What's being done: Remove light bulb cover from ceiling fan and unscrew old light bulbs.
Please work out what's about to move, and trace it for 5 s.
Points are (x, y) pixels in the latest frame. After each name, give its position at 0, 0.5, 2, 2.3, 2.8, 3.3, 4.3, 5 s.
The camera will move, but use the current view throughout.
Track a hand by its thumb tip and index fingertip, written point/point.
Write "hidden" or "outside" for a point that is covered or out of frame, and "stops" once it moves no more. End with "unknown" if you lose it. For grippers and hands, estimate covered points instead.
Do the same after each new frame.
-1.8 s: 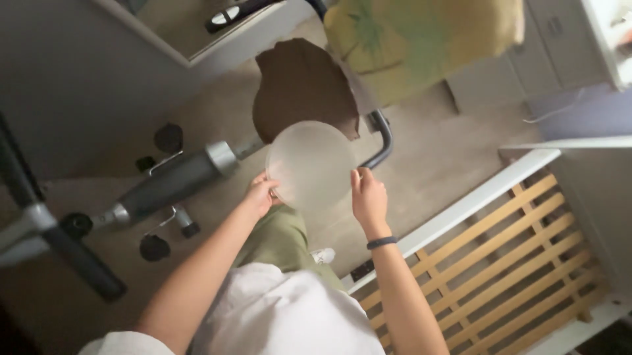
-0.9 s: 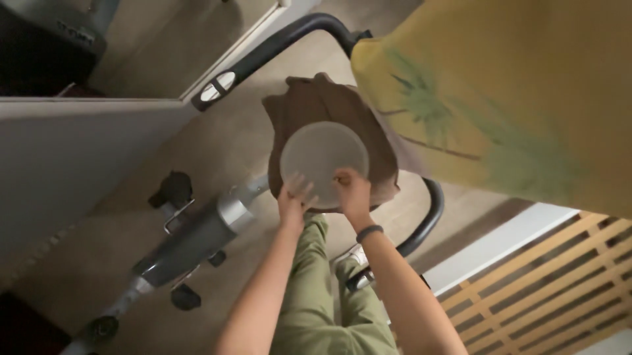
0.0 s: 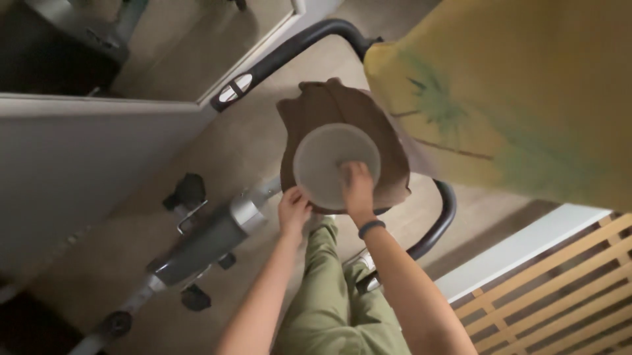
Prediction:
left hand: (307, 194)/(304, 187) (413, 242)/(414, 234) outside outside outside outside outside outside
right hand: (344, 181)/(344, 166) (433, 290)/(425, 284) outside outside outside outside outside outside

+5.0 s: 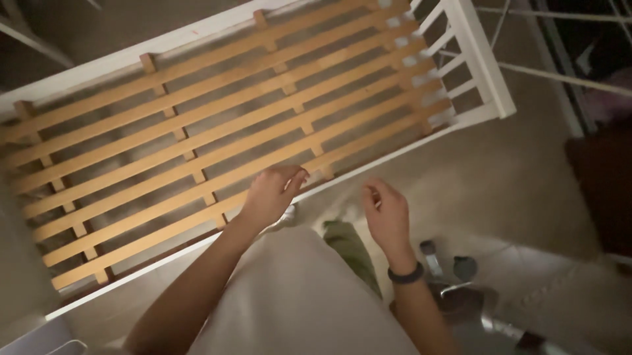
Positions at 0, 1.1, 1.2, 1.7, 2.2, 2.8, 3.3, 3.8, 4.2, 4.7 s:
left hand: (301, 173)/(304, 177) (348, 133)/(353, 129) (339, 134)/(346, 130) (319, 107)/(325, 104) (263, 61)/(268, 60) outside outside outside unknown
right hand: (364, 188)/(364, 185) (405, 65)/(399, 77) (403, 58)/(398, 69) (385, 25)/(382, 36) outside/(345, 5) outside outside outside unknown

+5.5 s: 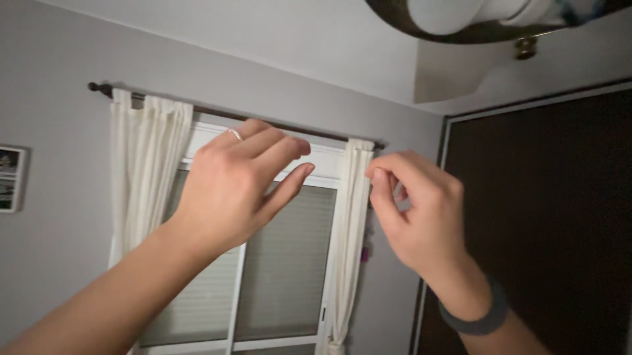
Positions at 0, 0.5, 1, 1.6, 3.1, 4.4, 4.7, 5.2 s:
left hand: (308, 167)/(299, 155) (334, 115)/(326, 99) (387, 25)/outside (397, 33)/outside outside outside (516, 3)/outside outside
right hand: (375, 169)/(374, 170) (506, 137)/(497, 133) (592, 60)/outside outside (587, 24)/outside (576, 26)/outside (573, 23)/outside (576, 14)/outside

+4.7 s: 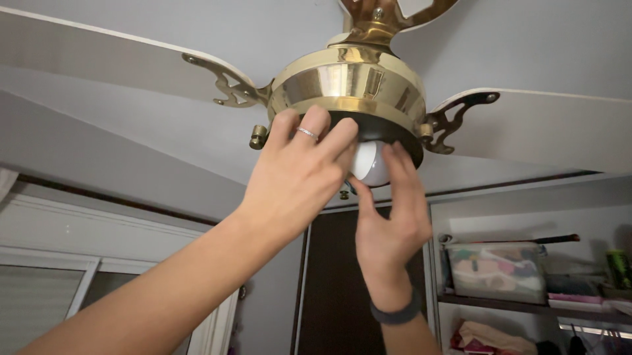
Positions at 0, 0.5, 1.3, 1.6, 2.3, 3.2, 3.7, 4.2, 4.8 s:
white LED light bulb: (371, 163) (374, 161) (381, 154) (378, 156) (376, 153) (378, 154) (380, 157) (391, 157) (379, 156)
left hand: (331, 164)/(338, 137) (334, 156)/(332, 138) (334, 147)/(333, 133) (335, 148)/(332, 134) (329, 142)/(327, 130) (332, 145)/(338, 133) (338, 146)/(338, 136) (351, 144)/(348, 138) (332, 147)/(336, 140)
right hand: (357, 177)/(389, 146) (357, 173)/(390, 151) (371, 169)/(399, 150) (359, 178)/(404, 153) (381, 162)/(378, 156) (383, 170)/(382, 147) (410, 152)/(377, 154) (391, 176)/(396, 147) (386, 160)/(382, 147)

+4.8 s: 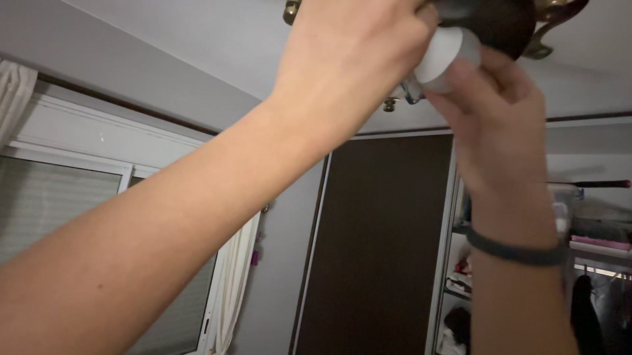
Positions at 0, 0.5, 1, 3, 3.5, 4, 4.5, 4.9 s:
white LED light bulb: (447, 59) (441, 63) (444, 58) (432, 61) (443, 63) (439, 132) outside outside
left hand: (396, 37)/(404, 25) (387, 40)/(397, 28) (381, 32)/(392, 24) (374, 32)/(389, 19) (384, 34)/(395, 20) unknown
right hand: (465, 60)/(457, 45) (468, 72)/(469, 59) (461, 67)/(450, 53) (469, 48)/(437, 62) (419, 96)/(476, 45) (427, 164)/(475, 127) outside/(372, 343) outside

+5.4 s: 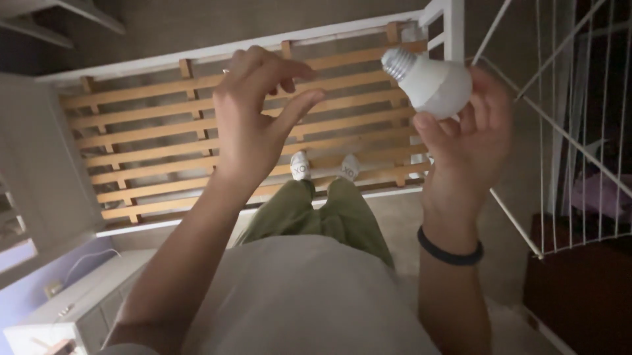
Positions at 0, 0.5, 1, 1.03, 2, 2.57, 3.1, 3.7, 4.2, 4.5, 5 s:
white LED light bulb: (432, 84) (353, 94) (311, 120) (309, 121) (296, 120) (295, 113) (296, 99) (292, 98) (289, 91) stops
left hand: (325, 94)/(308, 75) (294, 109)/(286, 102) (277, 139)/(275, 136) (277, 140)/(274, 137) (269, 160)/(269, 157) (269, 162)/(270, 160) (269, 165)/(271, 164) (268, 163)/(270, 162) (265, 130)/(266, 129) (260, 64)/(260, 61) outside
right hand: (417, 117)/(468, 78) (348, 111)/(371, 92) (308, 127)/(319, 121) (306, 128)/(316, 122) (291, 126)/(300, 120) (295, 118)/(301, 107) (297, 106)/(299, 92) (292, 106)/(295, 90) (290, 100)/(291, 93) (290, 61)/(290, 52) outside

